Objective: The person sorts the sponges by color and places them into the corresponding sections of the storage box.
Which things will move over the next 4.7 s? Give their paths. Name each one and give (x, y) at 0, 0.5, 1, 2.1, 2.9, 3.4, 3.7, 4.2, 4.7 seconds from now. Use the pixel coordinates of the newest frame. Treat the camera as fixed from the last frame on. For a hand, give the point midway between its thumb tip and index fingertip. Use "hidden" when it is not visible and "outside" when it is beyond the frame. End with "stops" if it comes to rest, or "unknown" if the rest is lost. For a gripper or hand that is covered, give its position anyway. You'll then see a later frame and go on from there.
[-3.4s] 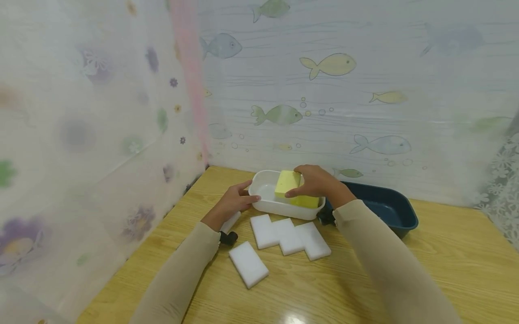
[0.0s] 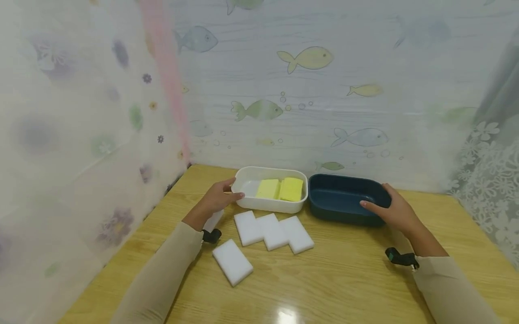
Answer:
white sponge: (213, 221) (213, 221) (213, 221) (211, 218) (235, 212) (256, 200) (267, 195) (285, 190) (298, 186)
left hand: (237, 185) (238, 184) (223, 190) (212, 213) (235, 208) (251, 199) (261, 194) (278, 190) (292, 183)

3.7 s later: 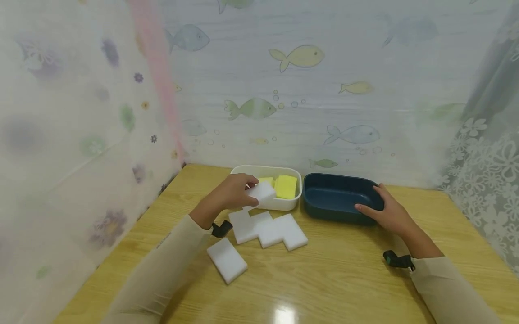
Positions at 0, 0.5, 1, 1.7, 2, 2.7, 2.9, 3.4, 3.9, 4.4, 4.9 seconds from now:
white sponge: (260, 193) (279, 188) (292, 183) (312, 179) (320, 181) (331, 184) (329, 185) (327, 189) (324, 196) stops
left hand: (255, 193) (272, 188) (286, 181) (304, 177) (311, 177) (321, 180) (321, 181) (320, 184) (320, 181) (308, 176) (284, 180)

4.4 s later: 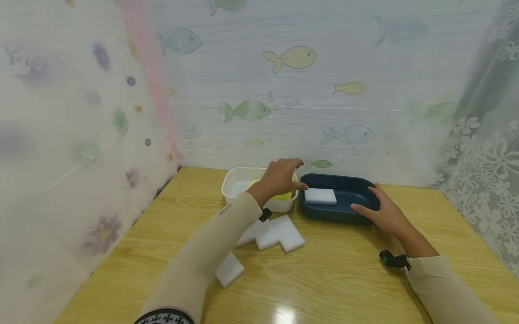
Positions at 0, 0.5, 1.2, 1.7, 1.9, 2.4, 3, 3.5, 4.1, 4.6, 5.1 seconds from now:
white sponge: (229, 269) (229, 269) (229, 269) (218, 267) (218, 265) (224, 260) (239, 240) (257, 226) (279, 202) (291, 193) (302, 185)
left hand: (304, 177) (279, 182) (231, 220) (219, 243) (219, 245) (219, 242) (230, 227) (246, 213) (267, 191) (278, 185) (289, 178)

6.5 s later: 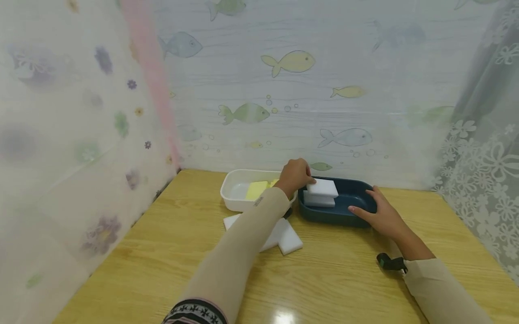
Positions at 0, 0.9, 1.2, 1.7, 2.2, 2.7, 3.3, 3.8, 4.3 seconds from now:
left hand: (310, 181) (308, 185) (307, 185) (307, 185) (305, 184) (298, 187) (277, 197) (271, 206) (276, 222)

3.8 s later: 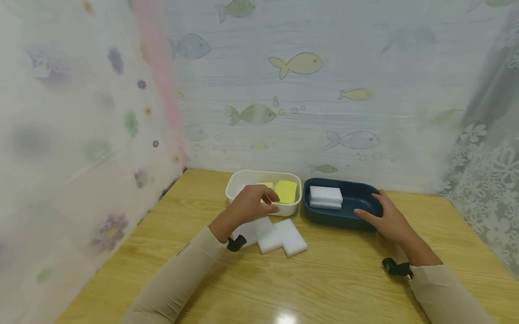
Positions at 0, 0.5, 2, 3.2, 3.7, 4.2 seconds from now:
white sponge: (290, 238) (290, 238) (292, 241) (298, 234) (310, 223) (323, 214)
left hand: (277, 207) (281, 223) (282, 231) (286, 230) (297, 220) (310, 211)

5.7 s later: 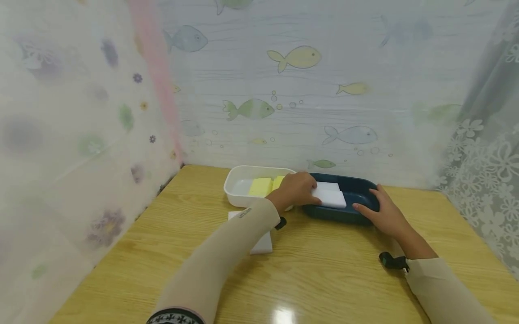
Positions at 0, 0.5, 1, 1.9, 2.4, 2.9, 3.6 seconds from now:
left hand: (316, 197) (316, 199) (314, 203) (316, 198) (305, 196) (284, 205) (262, 216)

